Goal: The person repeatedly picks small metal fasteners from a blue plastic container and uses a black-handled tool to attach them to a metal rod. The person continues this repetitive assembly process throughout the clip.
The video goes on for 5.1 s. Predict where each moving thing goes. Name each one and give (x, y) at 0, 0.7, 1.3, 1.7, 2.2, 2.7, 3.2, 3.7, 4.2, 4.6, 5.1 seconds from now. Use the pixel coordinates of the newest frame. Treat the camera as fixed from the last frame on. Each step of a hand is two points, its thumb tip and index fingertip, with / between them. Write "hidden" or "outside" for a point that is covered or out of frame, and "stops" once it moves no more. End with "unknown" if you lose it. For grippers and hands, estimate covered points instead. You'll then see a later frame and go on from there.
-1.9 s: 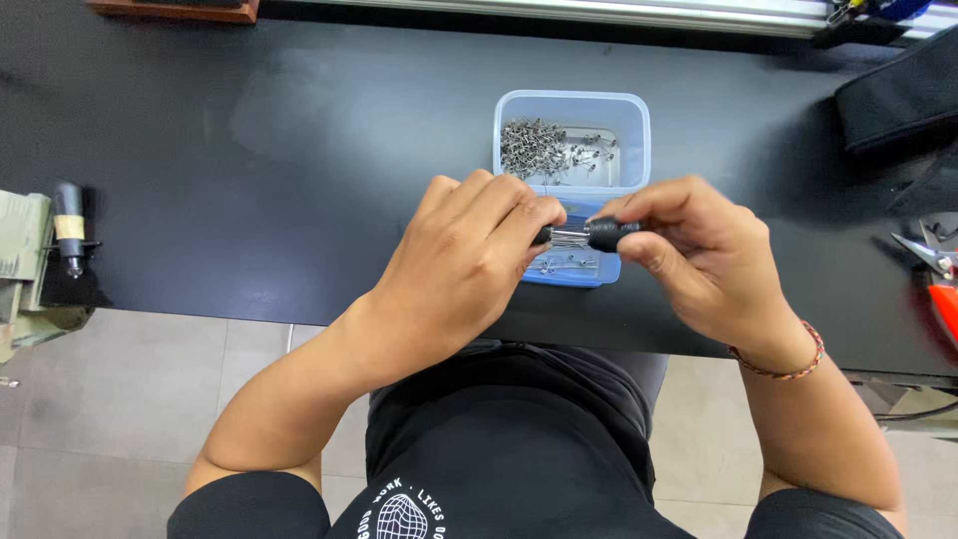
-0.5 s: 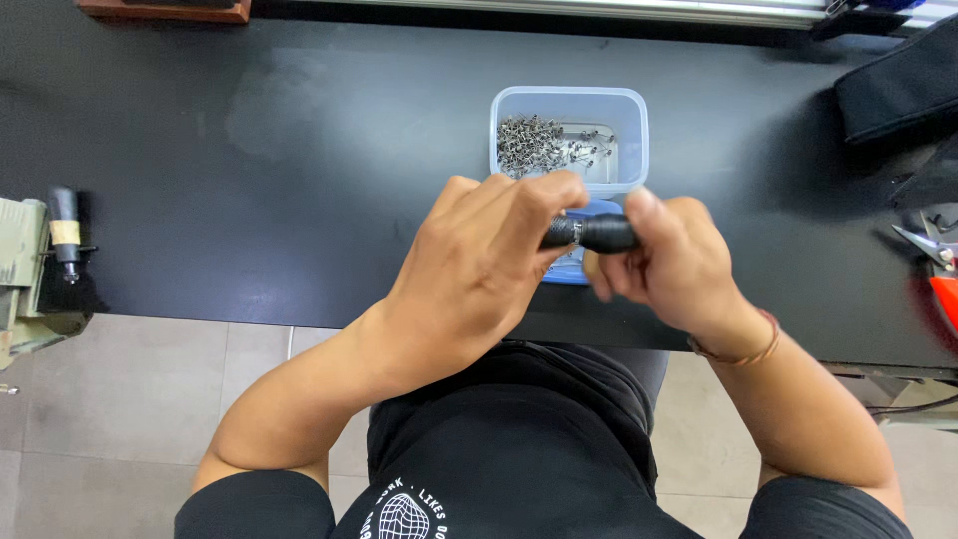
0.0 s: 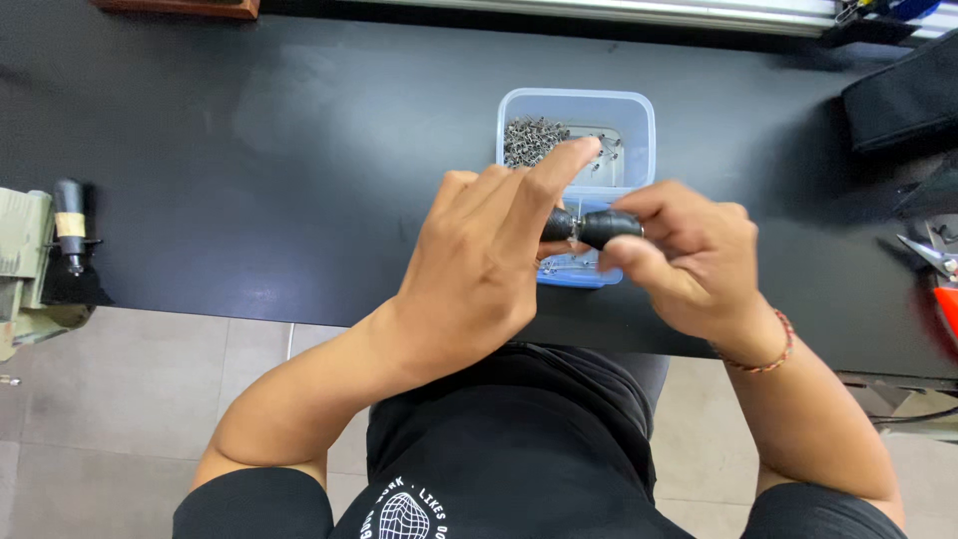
black-handled tool with metal rod: (555, 225) (563, 229) (534, 215) (539, 210) (490, 189) (499, 251) (512, 285) (542, 284) (545, 225) (541, 225) (558, 229)
black oval winding knob: (611, 228) (612, 230) (610, 230) (604, 217) hidden hidden hidden hidden (642, 249) (618, 232) (605, 226)
small metal wire fastener: hidden hidden hidden hidden hidden hidden (563, 296) (571, 292) (556, 221) (552, 222) (575, 230)
left hand: (555, 219)/(585, 156) (554, 223)/(601, 206) (524, 223)/(595, 200) (559, 240)/(582, 122) (514, 215)/(529, 131) (519, 264)/(536, 216) (541, 303)/(545, 271) (565, 313)/(579, 284) (538, 236)/(554, 212) (534, 235)/(551, 209) (551, 240)/(576, 210)
right hand: (613, 239)/(610, 223) (646, 185)/(622, 288) (646, 203)/(595, 216) (584, 243)/(605, 195) (591, 236)/(591, 241) (587, 232)/(580, 242) (590, 275)/(570, 286) (599, 269)/(583, 271) (629, 263)/(647, 262) (622, 247)/(628, 218) (641, 252)/(601, 246)

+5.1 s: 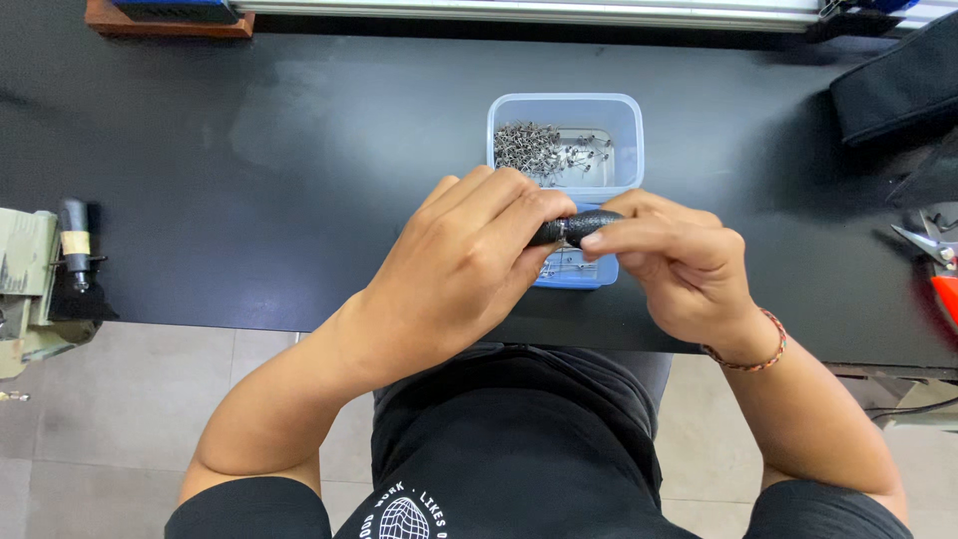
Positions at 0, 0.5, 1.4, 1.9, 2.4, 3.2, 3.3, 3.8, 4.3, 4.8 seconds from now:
black-handled tool with metal rod: (546, 232) (523, 216) (558, 234) (551, 238) (539, 216) (482, 218) (487, 216) (506, 265) (532, 275) (529, 242)
black oval winding knob: (593, 228) (600, 228) (605, 232) (605, 236) (598, 220) hidden hidden hidden hidden (649, 245)
small metal wire fastener: hidden hidden hidden hidden hidden hidden hidden (547, 264) (563, 279) (558, 253)
left hand: (540, 243)/(562, 213) (509, 216)/(583, 197) (541, 222)/(593, 203) (537, 227)/(589, 188) (541, 203)/(558, 133) (495, 239)/(523, 169) (505, 240)/(529, 167) (533, 283)/(537, 263) (555, 303)/(570, 277) (540, 264)/(556, 231)
right hand: (629, 252)/(590, 248) (632, 179)/(624, 300) (637, 183)/(623, 290) (635, 193)/(623, 291) (578, 247)/(597, 197) (580, 242)/(580, 248) (584, 241)/(578, 255) (581, 263)/(563, 266) (585, 241)/(583, 254) (648, 272)/(628, 254)

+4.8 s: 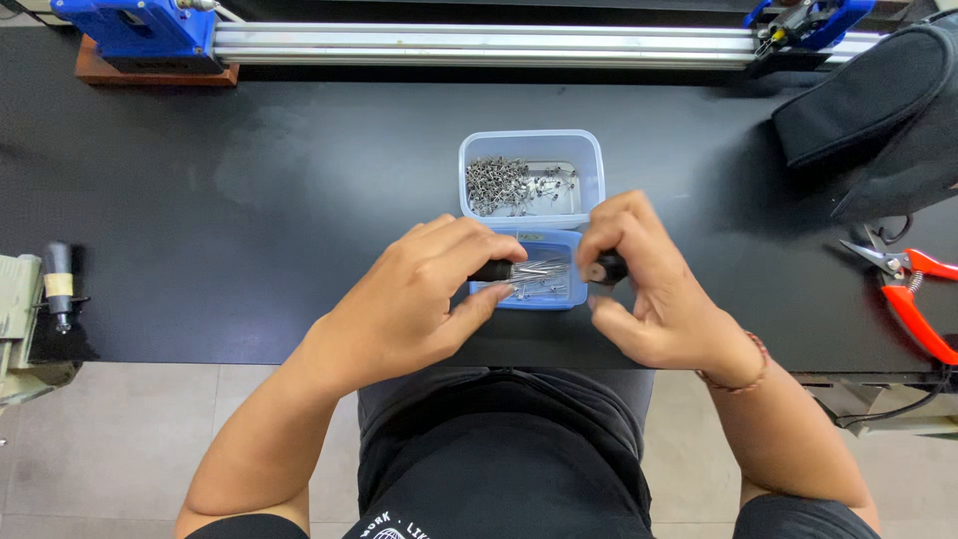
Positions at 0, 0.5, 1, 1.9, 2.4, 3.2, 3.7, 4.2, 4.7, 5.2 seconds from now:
black-handled tool with metal rod: (494, 271) (505, 260) (511, 263) (509, 260) (512, 262) (487, 248) (486, 253) (435, 185) (446, 249) (477, 301)
black oval winding knob: (606, 269) (575, 257) (548, 258) (562, 259) (563, 262) (561, 257) (580, 251) hidden hidden hidden
small metal wire fastener: (522, 280) (517, 256) (523, 264) (525, 263) (531, 262) (531, 263) (520, 252) hidden hidden hidden
left hand: (505, 291)/(519, 260) (501, 264)/(513, 248) (505, 271)/(520, 248) (486, 243)/(537, 197) (507, 245)/(538, 195) (493, 251)/(537, 235) (519, 281)/(516, 158) (404, 188)/(442, 145) (444, 266)/(479, 210) (503, 321)/(508, 297)
right hand: (608, 294)/(587, 278) (583, 279)/(586, 249) (585, 271)/(546, 272) (581, 217)/(584, 311) (587, 229)/(605, 327) (577, 264)/(573, 224) (559, 275)/(571, 238) (521, 241)/(534, 243) (558, 268)/(557, 279) (549, 294)/(527, 295)

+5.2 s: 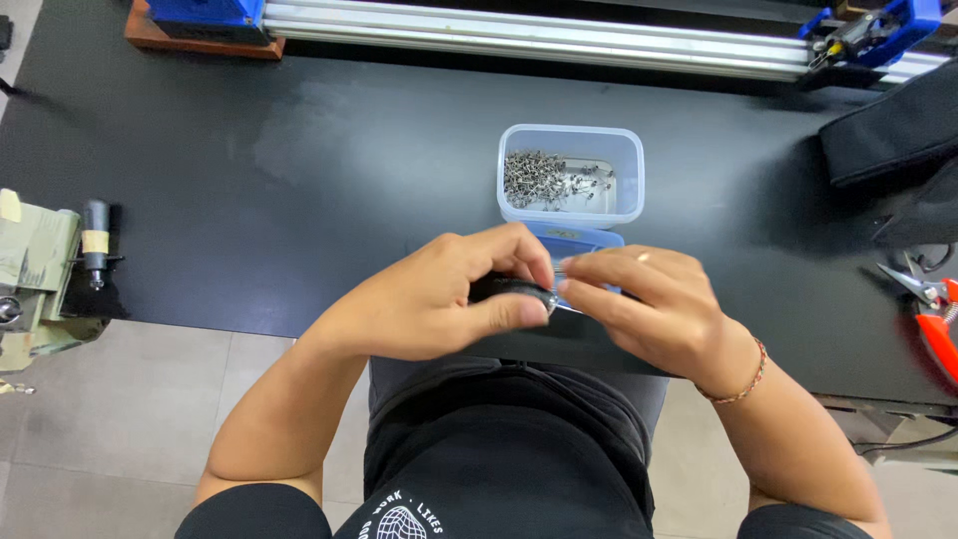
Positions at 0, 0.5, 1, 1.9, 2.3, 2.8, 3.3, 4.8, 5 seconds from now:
black-handled tool with metal rod: (516, 290) (537, 289) (544, 247) (548, 249) (529, 235) (537, 234) (534, 235) (490, 227) (491, 261)
small metal wire fastener: (554, 299) (564, 298) (556, 244) (572, 253) (571, 263) (582, 254) (573, 255) hidden hidden
left hand: (543, 313)/(547, 289) (560, 319)/(580, 289) (541, 255)/(554, 237) (553, 260)/(554, 233) (525, 234)/(575, 222) (536, 236)/(585, 224) (535, 236)/(584, 223) (503, 248)/(519, 178) (499, 281)/(530, 233)
right hand: (588, 290)/(565, 289) (593, 275)/(581, 279) (618, 269)/(626, 226) (614, 259)/(599, 236) (618, 262)/(622, 207) (631, 243)/(627, 207) (637, 239)/(617, 214) (575, 264)/(582, 273) (567, 250)/(576, 252)

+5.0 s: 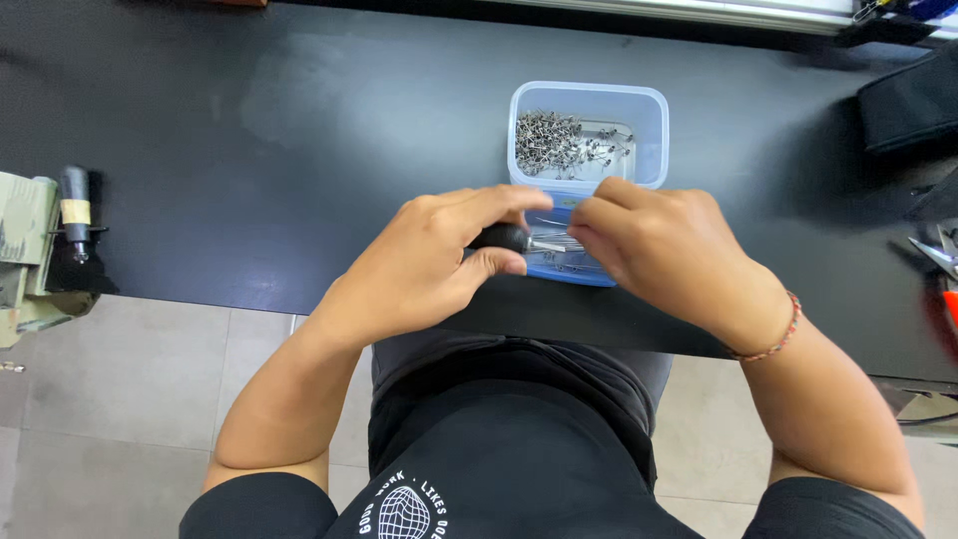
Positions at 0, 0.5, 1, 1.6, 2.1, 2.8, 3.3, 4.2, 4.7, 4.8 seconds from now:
black-handled tool with metal rod: (503, 238) (534, 287) (560, 282) (556, 233) (559, 239) (534, 221) (541, 222) (575, 235) (567, 232) (545, 226)
black oval winding knob: hidden hidden hidden (625, 239) (604, 240) (613, 231) (622, 235) stops
small metal wire fastener: hidden (568, 299) (587, 289) (568, 228) (572, 237) (580, 259) (588, 256) (591, 235) stops
left hand: (510, 259)/(547, 208) (559, 328)/(566, 278) (575, 307)/(598, 283) (546, 225)/(566, 216) (554, 237)/(571, 221) (537, 216)/(600, 204) (538, 219)/(605, 210) (565, 218)/(620, 175) (534, 198)/(587, 154) (575, 260)/(580, 119)
right hand: (582, 225)/(591, 226) (591, 268)/(587, 278) (615, 257)/(598, 267) (643, 251)/(643, 231) (626, 254)/(619, 234) (655, 194)/(629, 305) (654, 186)/(619, 298) (659, 201)/(641, 294) (595, 268)/(621, 214) (598, 263)/(622, 213)

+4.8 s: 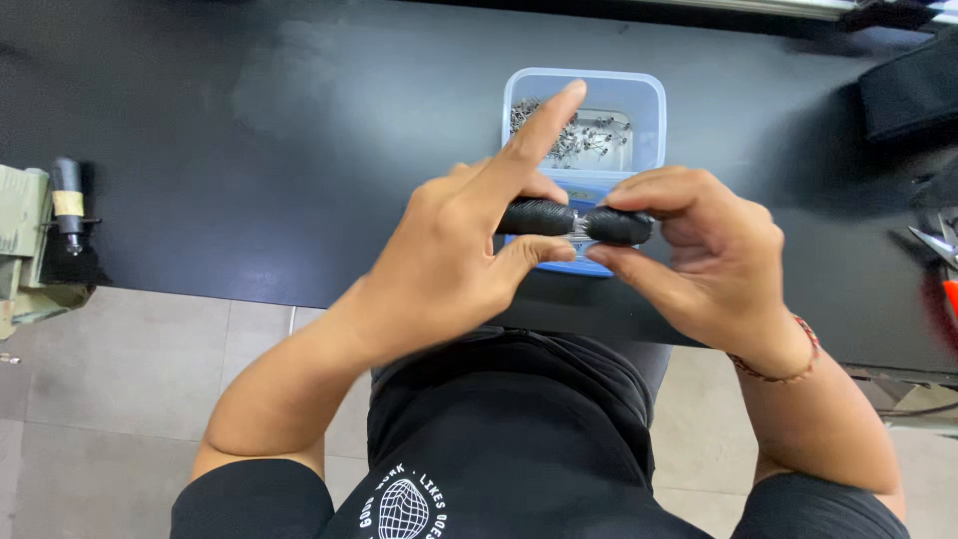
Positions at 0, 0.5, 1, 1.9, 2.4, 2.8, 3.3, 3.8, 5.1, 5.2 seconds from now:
black-handled tool with metal rod: (539, 217) (540, 216) (541, 177) (506, 236) (534, 263) (552, 228) (554, 222) (560, 217) (542, 209) (536, 206)
black oval winding knob: (618, 226) (628, 230) (642, 208) (646, 220) (662, 231) (676, 241) (611, 227) (619, 219) (626, 224) (612, 223)
small metal wire fastener: hidden hidden hidden (581, 198) (568, 274) (570, 250) (572, 223) (583, 220) (588, 234) (579, 232)
left hand: (570, 251)/(573, 106) (556, 237)/(584, 147) (558, 188)/(591, 121) (528, 259)/(539, 225) (557, 294)/(572, 262) (550, 241)/(567, 214) (547, 224)/(562, 211) (556, 232)/(577, 193) (532, 213)/(614, 197) (526, 213)/(592, 200)
right hand: (593, 254)/(618, 204) (582, 234)/(578, 209) (582, 201)/(595, 161) (608, 208)/(603, 204) (591, 248)/(575, 252) (652, 245)/(658, 226) (621, 245)/(620, 219) (619, 266)/(612, 197) (654, 172)/(629, 292) (641, 215)/(634, 181)

